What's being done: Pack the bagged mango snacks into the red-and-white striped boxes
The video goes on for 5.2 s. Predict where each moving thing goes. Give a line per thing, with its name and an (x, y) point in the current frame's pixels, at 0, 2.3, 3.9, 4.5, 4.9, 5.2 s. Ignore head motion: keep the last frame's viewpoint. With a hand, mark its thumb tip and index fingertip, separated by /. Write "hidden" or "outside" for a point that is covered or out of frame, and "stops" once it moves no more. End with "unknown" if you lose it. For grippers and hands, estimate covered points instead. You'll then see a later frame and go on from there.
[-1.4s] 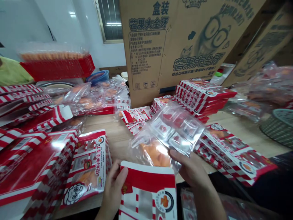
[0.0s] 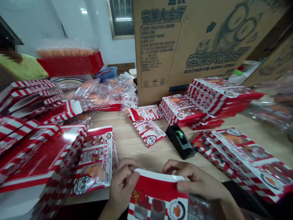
red-and-white striped window box: (158, 199) (93, 159) stops
red-and-white striped window box: (146, 113) (68, 151) (105, 182) (121, 184) (139, 188) (139, 190)
clear bag of mango snacks: hidden hidden (145, 138) (160, 120) (143, 132) (148, 131)
right hand: (180, 187)/(176, 197) (113, 118)/(102, 129) (133, 142)/(135, 129) (162, 119)/(165, 123) (154, 131)/(151, 131) (163, 129)/(160, 129)

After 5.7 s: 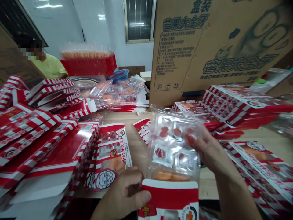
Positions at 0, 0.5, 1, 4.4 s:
red-and-white striped window box: (169, 203) (162, 199) (169, 206) (110, 158)
clear bag of mango snacks: (175, 149) (159, 161) (163, 177) hidden
left hand: (151, 189)/(144, 199) (141, 184)/(137, 191) (139, 189)/(137, 198) unknown
right hand: (189, 135)/(187, 122) (182, 158)/(169, 156) (196, 187)/(187, 184) (181, 147)/(177, 147)

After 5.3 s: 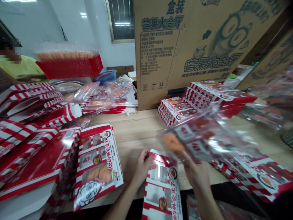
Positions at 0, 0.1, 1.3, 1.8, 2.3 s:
red-and-white striped window box: (163, 186) (164, 187) (178, 208) (173, 206) (159, 191)
clear bag of mango snacks: (206, 137) (231, 141) (190, 153) (170, 209) (156, 199)
left hand: (153, 153)/(153, 153) (155, 155)/(155, 155) (161, 179)/(157, 186) (159, 171)/(154, 178) (142, 165)/(146, 173)
right hand: (184, 149)/(184, 145) (193, 146)/(196, 140) (207, 138)/(201, 134) (190, 192)/(188, 196) (187, 195)/(167, 167)

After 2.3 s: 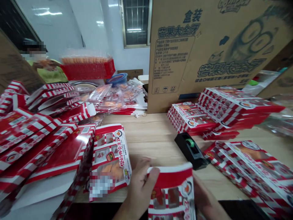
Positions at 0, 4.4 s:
stack of filled striped boxes: (108, 166) (157, 121)
left hand: (155, 166)/(158, 174) (143, 115)/(145, 116)
right hand: (202, 202)/(179, 172) (163, 139)/(168, 140)

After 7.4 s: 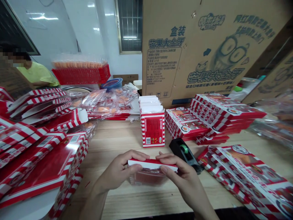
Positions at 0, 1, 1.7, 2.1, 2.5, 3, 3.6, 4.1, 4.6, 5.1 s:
filled red-and-white striped box: (151, 171) (149, 168) (145, 165) (145, 167) (140, 168) (138, 167) (139, 170) (136, 172) (142, 172) (148, 173)
left hand: (141, 164)/(147, 159) (131, 170)/(137, 170) (130, 160)/(130, 148) (129, 160)/(131, 149) (131, 164)/(131, 149) (128, 168)/(130, 162) (129, 167)/(132, 157) (129, 171)/(132, 165) (135, 173)/(139, 168) (135, 175)/(141, 172)
right hand: (160, 165)/(159, 164) (158, 165)/(155, 159) (153, 157)/(152, 155) (153, 156)/(150, 155) (141, 155)/(137, 158) (140, 156)/(137, 161) (135, 160)/(135, 161) (142, 173)/(135, 169) (155, 173)/(148, 169) (159, 177)/(157, 172)

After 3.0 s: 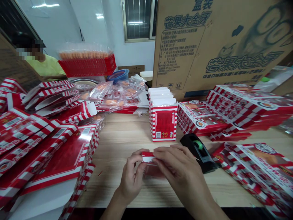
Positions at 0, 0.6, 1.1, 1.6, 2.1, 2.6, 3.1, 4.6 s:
filled red-and-white striped box: (155, 164) (155, 167) (154, 169) (160, 169) (166, 170) (166, 172) (167, 173) (173, 174)
left hand: (142, 163)/(145, 158) (143, 162)/(146, 152) (143, 166)/(148, 161) (151, 169)/(155, 165) (151, 171)/(158, 168) (151, 173)/(157, 171) (151, 171)/(156, 173) (172, 181)/(168, 175)
right hand: (158, 153)/(154, 157) (154, 157)/(150, 157) (165, 173)/(152, 166) (176, 172)/(166, 167) (181, 176)/(177, 171) (188, 179)/(180, 170) (182, 180)/(179, 174) (195, 174)/(194, 176)

